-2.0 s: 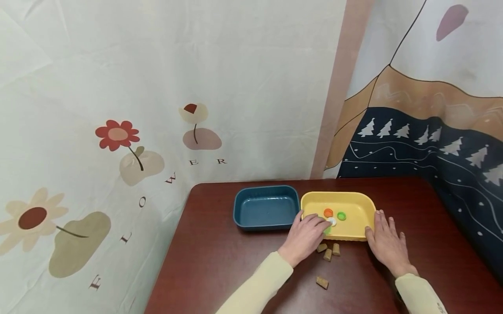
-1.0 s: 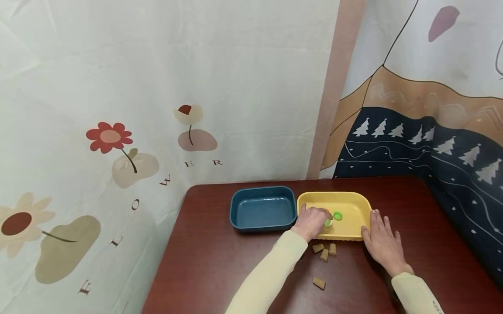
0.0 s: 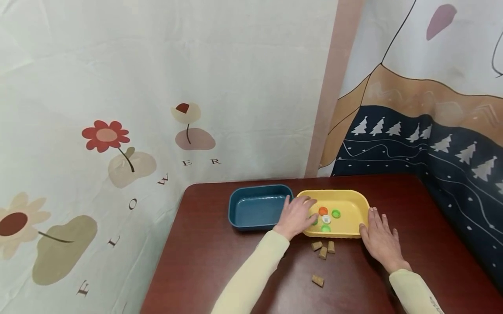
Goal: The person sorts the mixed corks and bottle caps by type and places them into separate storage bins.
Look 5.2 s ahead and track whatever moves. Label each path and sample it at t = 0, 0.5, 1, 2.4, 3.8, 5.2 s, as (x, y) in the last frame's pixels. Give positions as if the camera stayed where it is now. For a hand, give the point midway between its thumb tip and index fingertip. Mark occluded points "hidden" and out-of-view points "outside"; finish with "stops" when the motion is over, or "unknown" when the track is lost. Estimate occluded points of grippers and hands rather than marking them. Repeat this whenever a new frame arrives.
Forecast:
left hand: (311, 208) (271, 198) (235, 204) (234, 215) (234, 217) unknown

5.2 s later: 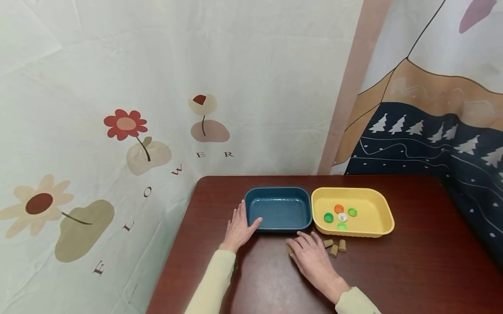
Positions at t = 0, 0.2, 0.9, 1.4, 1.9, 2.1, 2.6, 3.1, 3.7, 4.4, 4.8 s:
brown cork: (290, 250) (291, 243) (286, 214) (281, 207) (281, 209) (282, 209) (283, 211) stops
right hand: (282, 249) (283, 243) (278, 215) (273, 208) (274, 208) (276, 209) (275, 205) (281, 204) (294, 229) (300, 259) (304, 270)

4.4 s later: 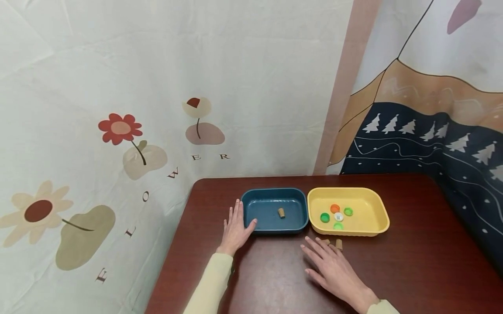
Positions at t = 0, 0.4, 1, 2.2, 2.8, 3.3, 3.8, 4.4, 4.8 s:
brown cork: hidden hidden hidden (317, 267) (301, 244) (294, 222) (288, 212) stops
right hand: (297, 260) (301, 271) (309, 277) (307, 265) (293, 245) (286, 223) (280, 213) stops

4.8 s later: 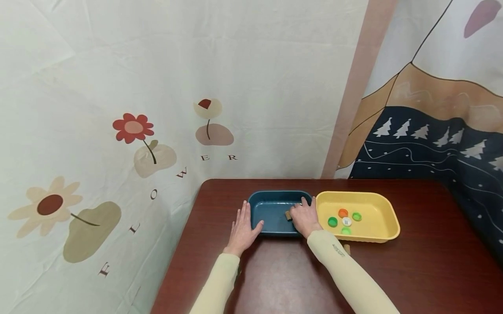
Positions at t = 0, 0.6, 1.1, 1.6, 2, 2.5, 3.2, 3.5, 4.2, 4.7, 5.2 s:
brown cork: (338, 254) (338, 254) (338, 254) (338, 254) (338, 254) (338, 254) (338, 254) (337, 254) (335, 257) (319, 243) (294, 225)
right hand: (287, 214) (291, 211) (307, 228) (331, 249) (336, 256) (330, 259) (332, 256) (330, 256) (330, 259) (314, 245) (288, 227)

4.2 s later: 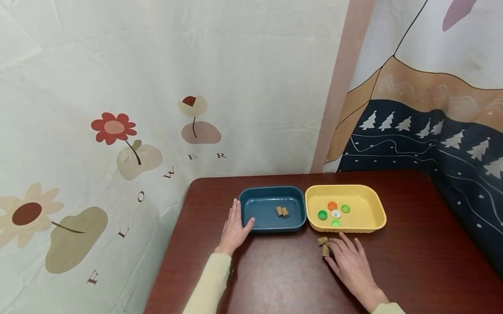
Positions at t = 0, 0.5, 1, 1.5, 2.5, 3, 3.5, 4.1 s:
brown cork: (325, 250) (310, 238) (285, 221) (272, 212) (267, 213) stops
right hand: (321, 253) (305, 240) (279, 223) (266, 215) (260, 213) (263, 212) (292, 224) (330, 238)

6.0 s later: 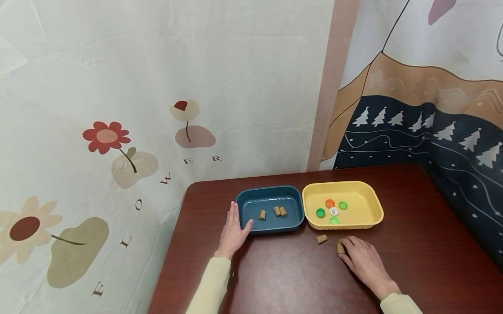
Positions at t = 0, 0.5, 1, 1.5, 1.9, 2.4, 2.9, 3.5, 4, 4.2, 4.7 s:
brown cork: (340, 249) (337, 248) (319, 235) (305, 226) (288, 218) (273, 209) (268, 208) (267, 212) (266, 213) (267, 213) hidden
right hand: (334, 249) (330, 249) (312, 237) (297, 228) (281, 220) (265, 211) (260, 209) (258, 216) (259, 216) (260, 216) (261, 212)

